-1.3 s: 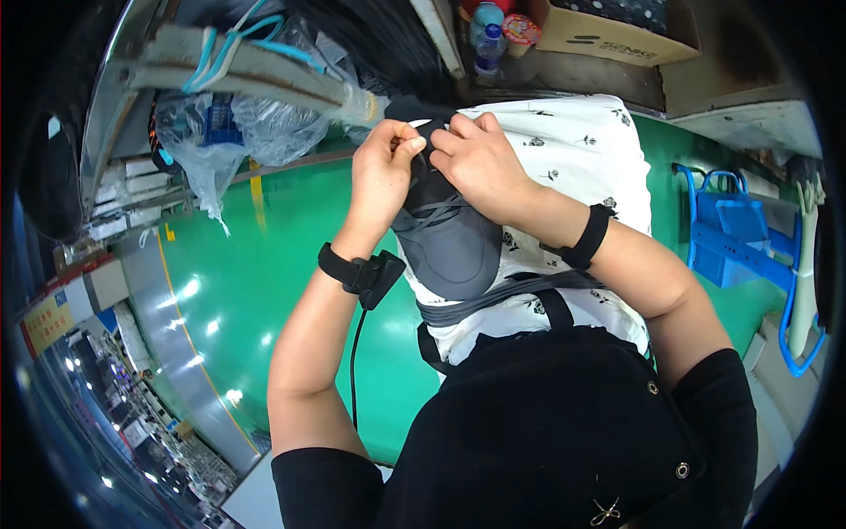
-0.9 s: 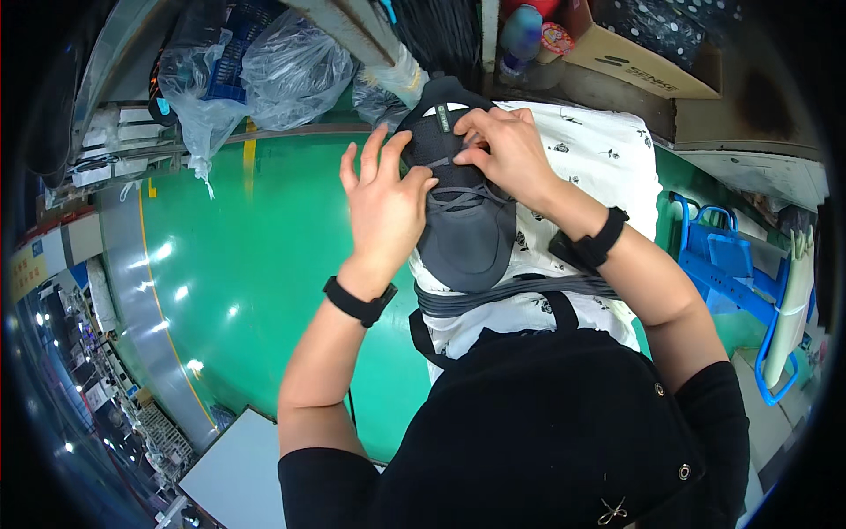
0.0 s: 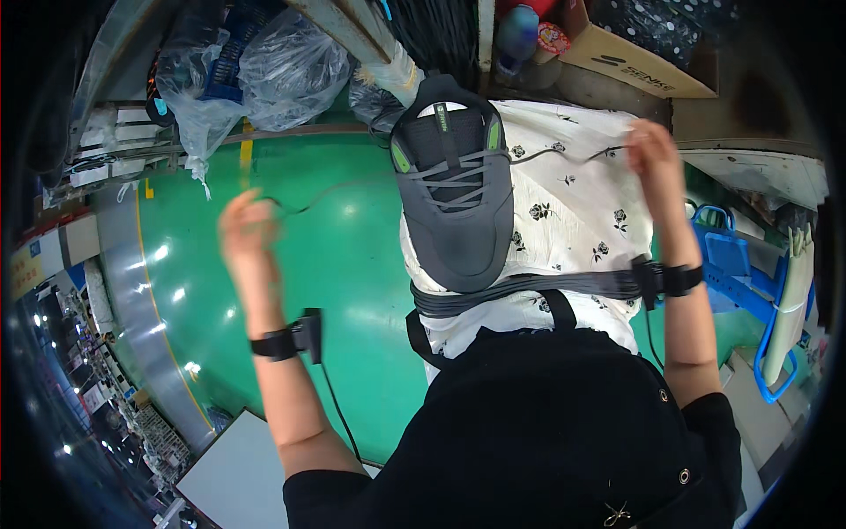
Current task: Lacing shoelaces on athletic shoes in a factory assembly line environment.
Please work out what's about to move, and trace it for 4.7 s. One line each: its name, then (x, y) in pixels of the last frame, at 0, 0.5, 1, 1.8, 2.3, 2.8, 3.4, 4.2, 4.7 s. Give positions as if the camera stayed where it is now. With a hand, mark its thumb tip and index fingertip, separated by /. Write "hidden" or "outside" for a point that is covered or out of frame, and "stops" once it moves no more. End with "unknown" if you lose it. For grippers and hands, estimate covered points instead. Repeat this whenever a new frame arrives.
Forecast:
left hand: (262, 209)/(255, 194) (422, 237)/(424, 228) (423, 220)/(431, 205) (367, 210)/(362, 179) (425, 223)/(414, 193) (226, 231)/(220, 223) (437, 222)/(433, 216) (392, 169)/(390, 154) (389, 175)/(386, 170)
right hand: (638, 134)/(627, 122) (491, 218)/(488, 207) (484, 177)/(486, 168) (502, 209)/(517, 208) (502, 169)/(525, 170) (525, 153)/(521, 147) (589, 143)/(573, 140) (507, 153)/(505, 155) (506, 149)/(505, 148)

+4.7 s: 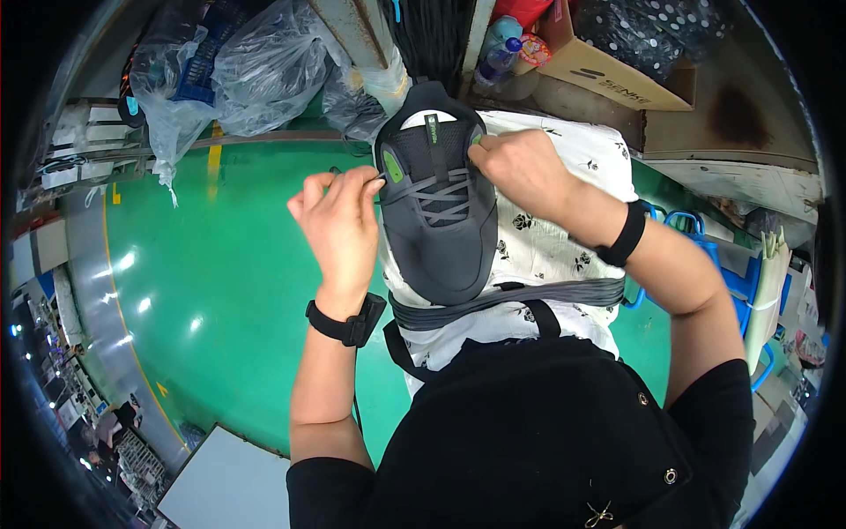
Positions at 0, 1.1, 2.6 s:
gray shoelace: (440, 194) (417, 207) (434, 204)
left hand: (377, 183)/(374, 177) (389, 188)/(392, 161) (392, 183)/(379, 174)
right hand: (494, 160)/(493, 159) (447, 227)/(450, 226) (403, 170)/(406, 170)

